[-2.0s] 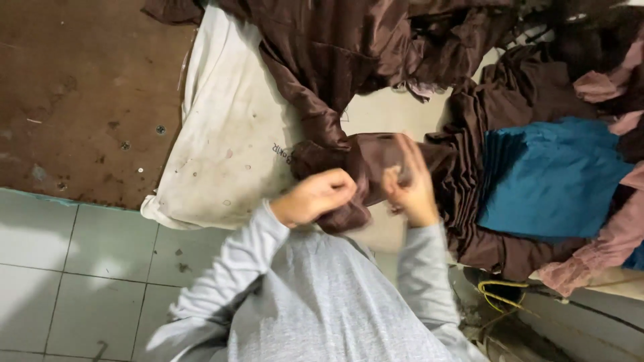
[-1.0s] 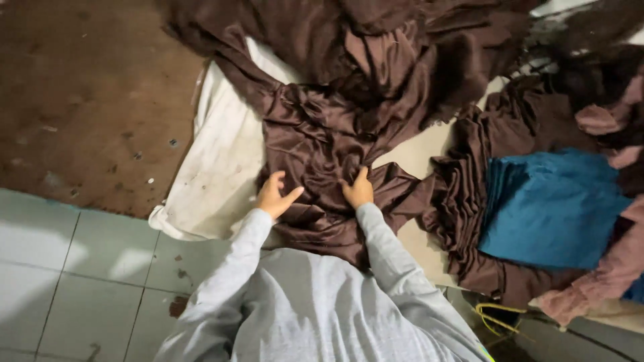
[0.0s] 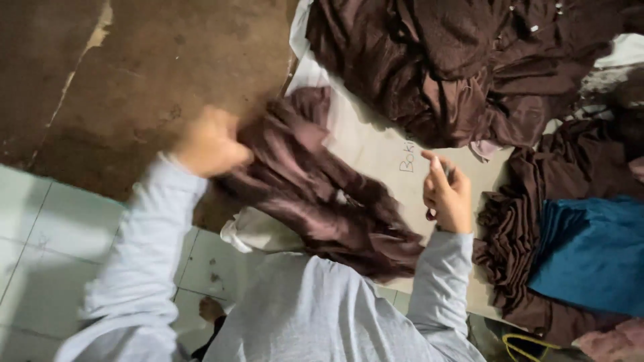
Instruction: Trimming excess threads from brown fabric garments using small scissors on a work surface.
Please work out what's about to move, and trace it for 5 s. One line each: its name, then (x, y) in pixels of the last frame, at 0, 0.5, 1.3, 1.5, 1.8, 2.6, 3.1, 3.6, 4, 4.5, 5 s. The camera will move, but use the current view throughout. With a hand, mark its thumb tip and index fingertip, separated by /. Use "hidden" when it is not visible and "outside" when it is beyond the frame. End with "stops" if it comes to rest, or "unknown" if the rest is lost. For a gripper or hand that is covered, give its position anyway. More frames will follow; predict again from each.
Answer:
brown satin garment: (317, 191) (118, 26) (179, 94) stops
brown satin garment: (423, 60) (423, 60) (421, 36) (412, 49) (361, 146) (341, 170) (355, 199) (365, 193) (357, 196) (368, 132) (362, 157)
small red-handled thread snips: (439, 191) (434, 224) hidden hidden hidden (409, 216) (478, 205) (480, 172) hidden hidden hidden
left hand: (227, 161)/(231, 154) (142, 70)/(111, 25) (368, 170)/(366, 164) (356, 122)/(354, 132) (356, 171)/(330, 178) (337, 172)/(332, 162) (380, 266)/(374, 266) (339, 208)/(327, 193) (337, 213)/(326, 200) (315, 198)/(313, 186) (351, 171)/(331, 138)
right hand: (430, 162)/(420, 156) (436, 199)/(428, 200) (449, 78)/(452, 83) (386, 147)/(386, 141) (353, 213)/(349, 217) (403, 219)/(407, 213) (466, 207)/(486, 196) (466, 178)/(478, 180) (379, 158)/(385, 149) (449, 210)/(454, 197) (420, 194)/(446, 173)

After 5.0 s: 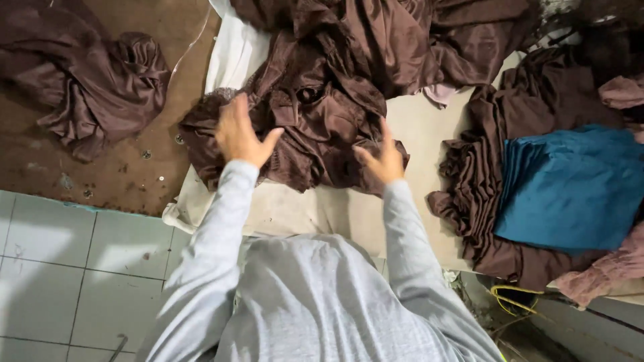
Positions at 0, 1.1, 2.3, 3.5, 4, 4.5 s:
brown satin garment: (302, 121) (302, 131) (338, 108) (302, 144) (312, 156) (317, 161)
small red-handled thread snips: hidden (370, 187) (482, 79) (337, 188) (394, 195) (401, 196)
left hand: (278, 134)/(244, 99) (325, 152)/(325, 153) (264, 44)/(271, 28) (295, 177)/(303, 158) (336, 189)/(336, 186) (348, 189)/(352, 180)
right hand: (358, 150)/(383, 124) (345, 189)/(368, 159) (462, 52)/(472, 70) (332, 190)/(334, 185) (383, 190)/(376, 188) (401, 180)/(383, 172)

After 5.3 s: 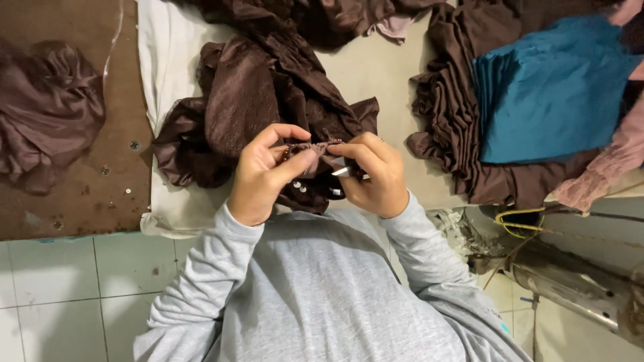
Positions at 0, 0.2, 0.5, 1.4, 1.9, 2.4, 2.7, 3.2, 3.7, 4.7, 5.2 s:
brown satin garment: (267, 119) (261, 121) (259, 118) (260, 118) (261, 117) (261, 119) (255, 118) (264, 113) (266, 120) (254, 127) (233, 132)
small red-handled thread snips: (347, 172) (350, 154) (375, 113) (354, 160) (346, 153) (368, 144) (343, 154) (345, 154) (366, 101) (359, 120) (339, 105)
left hand: (313, 153)/(310, 137) (318, 151)/(309, 135) (314, 144)/(307, 126) (308, 145)/(304, 127) (315, 146)/(312, 128) (309, 147)/(304, 124) (308, 154)/(299, 126) (312, 159)/(305, 131) (258, 157)/(248, 119) (243, 155)/(234, 151) (233, 179)/(222, 156)
right hand: (331, 155)/(327, 150) (328, 149)/(328, 146) (370, 109)/(358, 82) (337, 153)/(346, 138) (334, 148)/(340, 137) (355, 141)/(354, 97) (330, 153)/(335, 128) (327, 155)/(333, 135) (340, 112)/(336, 105) (325, 123)/(329, 115) (306, 102)/(307, 109)

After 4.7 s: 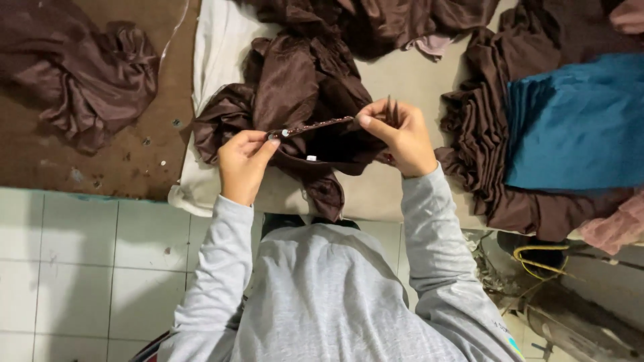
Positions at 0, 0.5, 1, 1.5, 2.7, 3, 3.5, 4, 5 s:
brown satin garment: (292, 116) (273, 116) (249, 107) (240, 89) (240, 63) (245, 68) (262, 69) (278, 67) (293, 86)
small red-handled thread snips: (390, 121) (374, 103) (337, 95) (326, 104) (341, 140) (307, 126) (302, 125) (321, 121) (373, 135)
left hand: (277, 141)/(269, 136) (265, 161)/(259, 138) (215, 129)/(221, 126) (195, 94)/(194, 105) (221, 84)/(230, 94) (234, 94)/(243, 100) (258, 99)/(256, 128) (279, 99)/(266, 136) (303, 125)/(307, 133)
right hand: (358, 119)/(363, 113) (345, 95)/(344, 103) (312, 82)/(309, 84) (306, 87)/(304, 94) (349, 113)/(352, 99) (297, 120)/(300, 93) (286, 123)/(302, 108) (312, 116)/(318, 107) (349, 127)/(350, 105)

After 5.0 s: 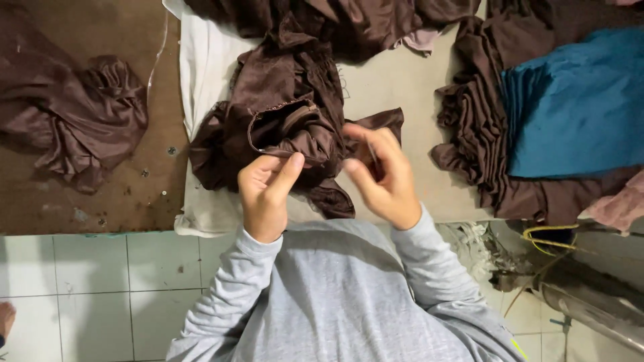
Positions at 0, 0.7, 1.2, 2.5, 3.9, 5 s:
brown satin garment: (287, 119) (278, 125) (281, 129) (282, 139) (283, 140) (340, 129)
small red-handled thread snips: (373, 159) (380, 151) (351, 129) (350, 167) (329, 177) hidden
left hand: (301, 157)/(306, 163) (257, 150)/(259, 164) (240, 183)/(236, 156) (286, 168)/(295, 165) (298, 179)/(311, 170) (249, 174)/(257, 146)
right hand: (347, 153)/(346, 130) (346, 156)/(354, 144) (333, 144)/(336, 148) (332, 154)/(323, 147) (321, 179)/(316, 168) outside

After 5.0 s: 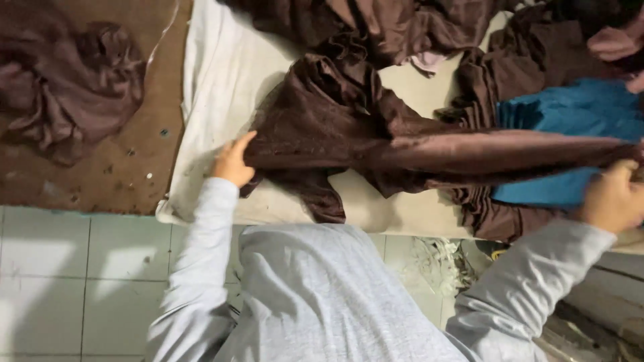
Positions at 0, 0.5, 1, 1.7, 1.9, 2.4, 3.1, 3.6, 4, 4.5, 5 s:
brown satin garment: (342, 131) (325, 137) (305, 145) (319, 143) (328, 133) (297, 146) (302, 150) (291, 150) (298, 151) (308, 166) (284, 153)
small red-handled thread snips: hidden hidden hidden (393, 141) (413, 141) (378, 137) (381, 174) (375, 168) (368, 176) (371, 199) (414, 161)

